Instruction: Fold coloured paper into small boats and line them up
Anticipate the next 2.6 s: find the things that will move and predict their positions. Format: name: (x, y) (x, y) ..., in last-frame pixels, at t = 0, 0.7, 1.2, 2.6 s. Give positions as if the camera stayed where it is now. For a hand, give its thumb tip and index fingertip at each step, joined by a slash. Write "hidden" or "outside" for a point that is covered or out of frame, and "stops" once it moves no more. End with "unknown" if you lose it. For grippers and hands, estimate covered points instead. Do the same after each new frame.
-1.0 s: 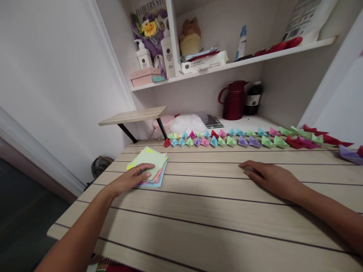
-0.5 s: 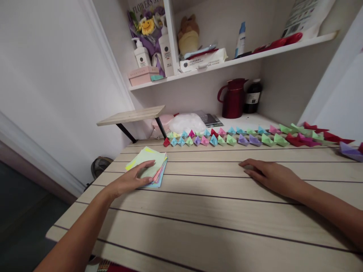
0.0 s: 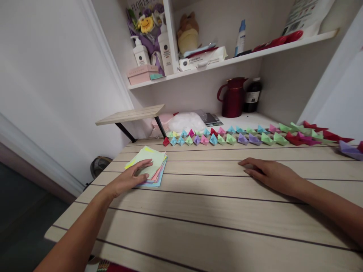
light green paper sheet: (151, 158) (154, 166) (152, 167) (151, 167)
left hand: (150, 175)/(153, 163) (155, 153)/(163, 148) (153, 159)/(160, 145) (154, 159)/(162, 152)

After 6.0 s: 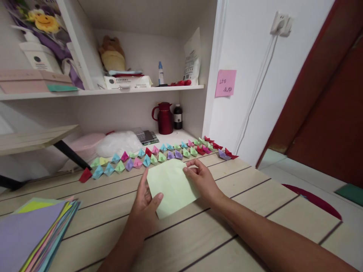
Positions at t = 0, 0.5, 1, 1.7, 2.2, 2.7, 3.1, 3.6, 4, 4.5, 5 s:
light green paper sheet: (172, 187) (165, 190) (169, 187) (162, 182) (169, 192) (164, 191) (160, 203) (170, 204) (171, 203) (175, 198) (173, 199)
left hand: (162, 190)/(146, 171) (159, 191)/(154, 179) (164, 194)/(155, 178) (155, 191)/(156, 188) (156, 188)/(154, 189) (149, 186)/(147, 185) (144, 190)/(152, 187) (154, 215)/(176, 212) (156, 217)/(176, 214) (161, 214)/(178, 213) (164, 216)/(176, 216)
right hand: (183, 169)/(186, 168) (174, 193)/(170, 179) (176, 186)/(174, 179) (180, 179)/(178, 180) (178, 177)/(185, 181) (178, 187)/(181, 183) (184, 199)/(178, 204) (182, 202)/(176, 198) (174, 197)/(174, 190) (185, 184)/(183, 174) (177, 194)/(182, 189)

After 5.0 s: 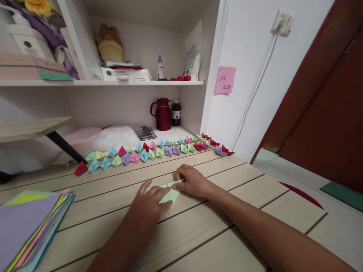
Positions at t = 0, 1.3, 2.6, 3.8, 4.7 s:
light green paper sheet: (170, 193) (169, 198) (175, 187) (169, 188) (171, 186)
left hand: (161, 209)/(173, 208) (168, 188)/(168, 187) (167, 205)/(174, 195) (164, 205)/(172, 200) (159, 207)/(175, 194)
right hand: (174, 187)/(179, 183) (167, 188)/(168, 184) (188, 186)/(174, 177) (174, 181)/(180, 181) (179, 176)/(178, 165)

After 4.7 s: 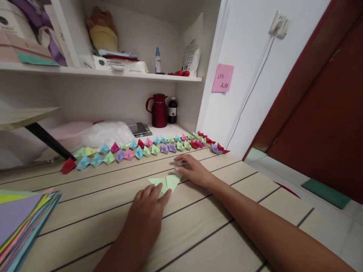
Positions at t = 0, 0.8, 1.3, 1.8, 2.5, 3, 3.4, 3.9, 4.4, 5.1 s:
light green paper sheet: (167, 184) (161, 184) (164, 178) (157, 197) (162, 196) (161, 173) (164, 172) (162, 173) (159, 184) (158, 185)
left hand: (155, 206)/(171, 192) (161, 205)/(169, 196) (155, 192)/(160, 186) (149, 181)/(142, 177) (153, 179)/(156, 174) (143, 178)/(136, 166) (161, 185)/(162, 176) (152, 178)/(155, 178) (156, 180)/(161, 174) (157, 181)/(161, 179)
right hand: (176, 173)/(174, 163) (164, 184)/(166, 179) (165, 169)/(170, 175) (171, 163)/(172, 176) (168, 207)/(160, 185) (165, 184)/(168, 181) (165, 183)/(165, 181) (165, 181)/(165, 182) (166, 186)/(166, 156) (160, 193)/(168, 188)

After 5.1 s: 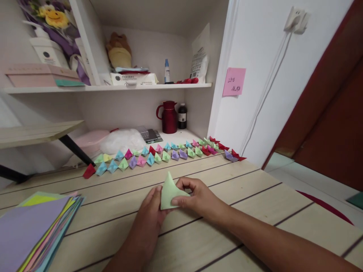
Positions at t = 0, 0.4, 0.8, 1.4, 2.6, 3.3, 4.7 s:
light green paper sheet: (170, 193) (174, 185) (178, 188) (171, 208) (176, 184) (178, 186) (178, 190)
left hand: (169, 190)/(173, 188) (174, 193)/(172, 196) (176, 194)/(172, 193) (171, 191)/(168, 194) (168, 188)/(167, 187) (168, 189)/(167, 196) (167, 187)/(169, 196)
right hand: (172, 203)/(179, 197) (175, 195)/(177, 181) (176, 190)/(182, 190) (170, 209)/(183, 207) (177, 185)/(182, 188) (175, 189)/(184, 190) (181, 185)/(183, 190)

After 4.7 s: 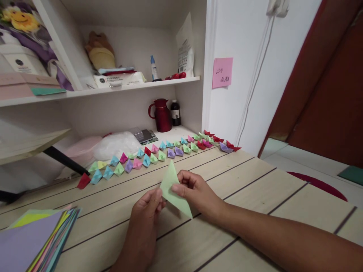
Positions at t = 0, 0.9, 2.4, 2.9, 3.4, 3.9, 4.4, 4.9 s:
light green paper sheet: (173, 190) (176, 196) (166, 201) (172, 201) (174, 200) (183, 197) (180, 212) (182, 214)
left hand: (162, 188)/(165, 197) (170, 191)/(170, 200) (167, 191)/(170, 180) (167, 190)/(166, 199) (167, 190)/(168, 199) (172, 194)/(172, 200) (167, 201)/(170, 192) (167, 210)/(179, 200)
right hand: (174, 186)/(178, 190) (178, 180)/(177, 180) (174, 206)/(168, 172) (181, 181)/(174, 165) (177, 189)/(174, 162) (181, 194)/(175, 169) (179, 202)/(176, 195) (185, 205)/(179, 201)

